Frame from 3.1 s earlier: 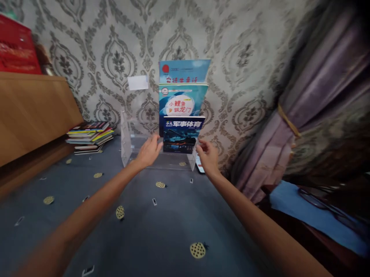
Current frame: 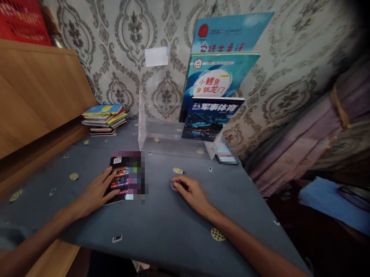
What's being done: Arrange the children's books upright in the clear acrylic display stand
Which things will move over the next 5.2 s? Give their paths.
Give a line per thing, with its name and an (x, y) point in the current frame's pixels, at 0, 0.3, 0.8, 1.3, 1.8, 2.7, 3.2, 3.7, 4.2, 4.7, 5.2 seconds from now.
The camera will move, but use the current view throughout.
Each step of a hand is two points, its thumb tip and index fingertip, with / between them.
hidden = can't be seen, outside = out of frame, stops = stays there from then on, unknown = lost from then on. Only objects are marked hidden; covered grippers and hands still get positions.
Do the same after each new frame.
pink and purple book with black back cover: (125, 178) (149, 184) (168, 186) (169, 183) (169, 182) (174, 183) (169, 183) (169, 184) (168, 184) (166, 188) (160, 179)
left hand: (114, 189)/(116, 172) (138, 199)/(140, 177) (153, 167)/(156, 166) (154, 166)/(157, 164) (156, 167)/(160, 164) (175, 208)/(190, 214) (156, 170)/(162, 166) (146, 179)/(155, 174) (139, 212)/(154, 204) (143, 215)/(152, 207) (144, 201)/(147, 196)
right hand: (174, 183)/(170, 183) (176, 181)/(170, 181) (158, 173)/(151, 160) (173, 171)/(170, 161) (185, 166)/(178, 158) (184, 167)/(178, 158) (182, 170)/(177, 160) (182, 171)/(176, 162) (182, 171)/(175, 162) (178, 203)/(174, 189) (169, 207)/(168, 186)

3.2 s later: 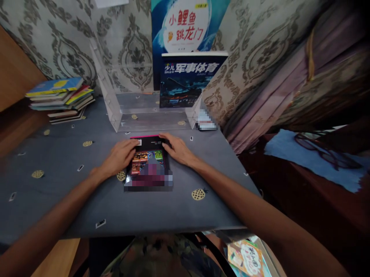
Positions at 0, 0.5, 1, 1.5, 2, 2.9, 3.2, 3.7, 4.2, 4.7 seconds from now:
pink and purple book with black back cover: (147, 160) (148, 162) (148, 161) (146, 163) (141, 158) (141, 153) (138, 156) (122, 163) stops
left hand: (135, 150)/(142, 144) (125, 161)/(134, 154) (120, 195)/(134, 184) (126, 197)/(134, 187) (124, 183)/(129, 177) (163, 174)/(161, 155) (161, 180)/(160, 159) (145, 168)/(143, 164) (147, 163)/(142, 160) (145, 160)/(142, 159)
right hand: (163, 144)/(157, 135) (164, 145)/(157, 138) (163, 145)/(156, 138) (161, 176)/(156, 164) (153, 182)/(150, 163) (155, 141)/(152, 137) (153, 144)/(149, 139) (154, 143)/(147, 143) (157, 143)/(150, 142) (158, 140)/(151, 140)

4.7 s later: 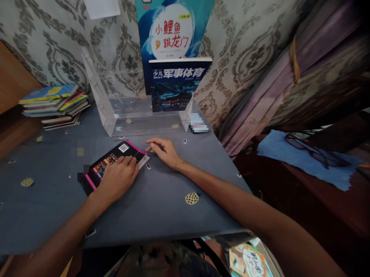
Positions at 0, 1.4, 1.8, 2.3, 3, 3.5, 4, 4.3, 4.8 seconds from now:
pink and purple book with black back cover: (113, 168) (117, 161) (116, 162) (113, 166) (111, 166) (111, 166) (112, 164) (115, 162) (112, 164)
left hand: (137, 164)/(135, 163) (118, 162)/(117, 153) (116, 185)/(121, 165) (118, 187)/(122, 172) (114, 186)/(121, 175) (117, 188)/(121, 174) (121, 182)/(131, 173) (134, 152)/(139, 146) (130, 172)/(136, 158)
right hand: (150, 143)/(143, 144) (134, 146)/(132, 143) (133, 149)/(131, 143) (133, 174)/(124, 170) (135, 180)/(122, 173) (134, 189)/(122, 186) (132, 193)/(125, 191) stops

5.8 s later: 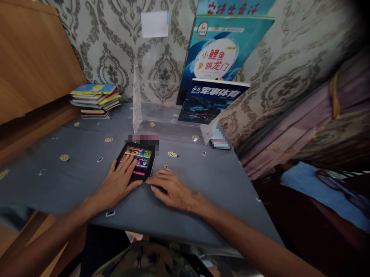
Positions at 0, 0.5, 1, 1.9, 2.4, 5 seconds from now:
pink and purple book with black back cover: (136, 160) (138, 157) (138, 157) (154, 168) (153, 169) (182, 143)
left hand: (139, 180)/(139, 159) (130, 154)/(127, 144) (138, 147)/(137, 145) (134, 165)/(149, 162) (143, 159)/(147, 151) unknown
right hand: (151, 186)/(145, 185) (152, 183)/(146, 177) (158, 174)/(154, 169) (173, 163)/(164, 161) (161, 156)/(160, 147) (199, 154)/(198, 149)

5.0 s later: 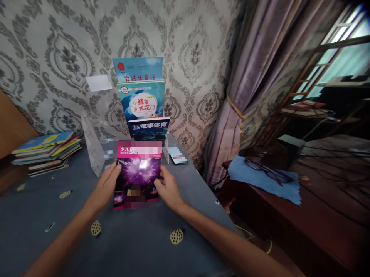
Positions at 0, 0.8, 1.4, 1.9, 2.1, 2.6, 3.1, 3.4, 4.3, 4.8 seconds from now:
pink and purple book with black back cover: (138, 174) (149, 124) (148, 132) stops
right hand: (156, 179)/(153, 174) (164, 129)/(161, 126) (165, 134)/(164, 126) (166, 133)/(161, 130) (166, 131)/(161, 131) (166, 130)/(162, 127) (167, 132)/(163, 130) (167, 132)/(164, 130) (149, 169)/(147, 168) (140, 183)/(139, 186)

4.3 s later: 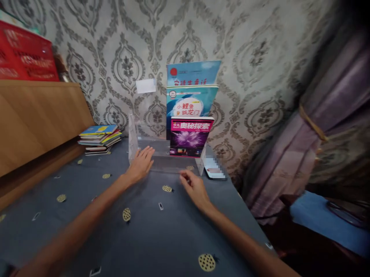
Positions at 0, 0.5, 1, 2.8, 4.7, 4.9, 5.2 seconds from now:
light blue book with yellow patch: (99, 130) (99, 129) hidden (98, 186) (102, 192) (115, 199) (144, 215)
left hand: (150, 160)/(154, 151) (106, 139)/(104, 136) unknown
right hand: (181, 176)/(178, 174) (170, 187)/(167, 190) (170, 187)/(167, 190) (168, 189)/(164, 191) (169, 192)/(164, 192) stops

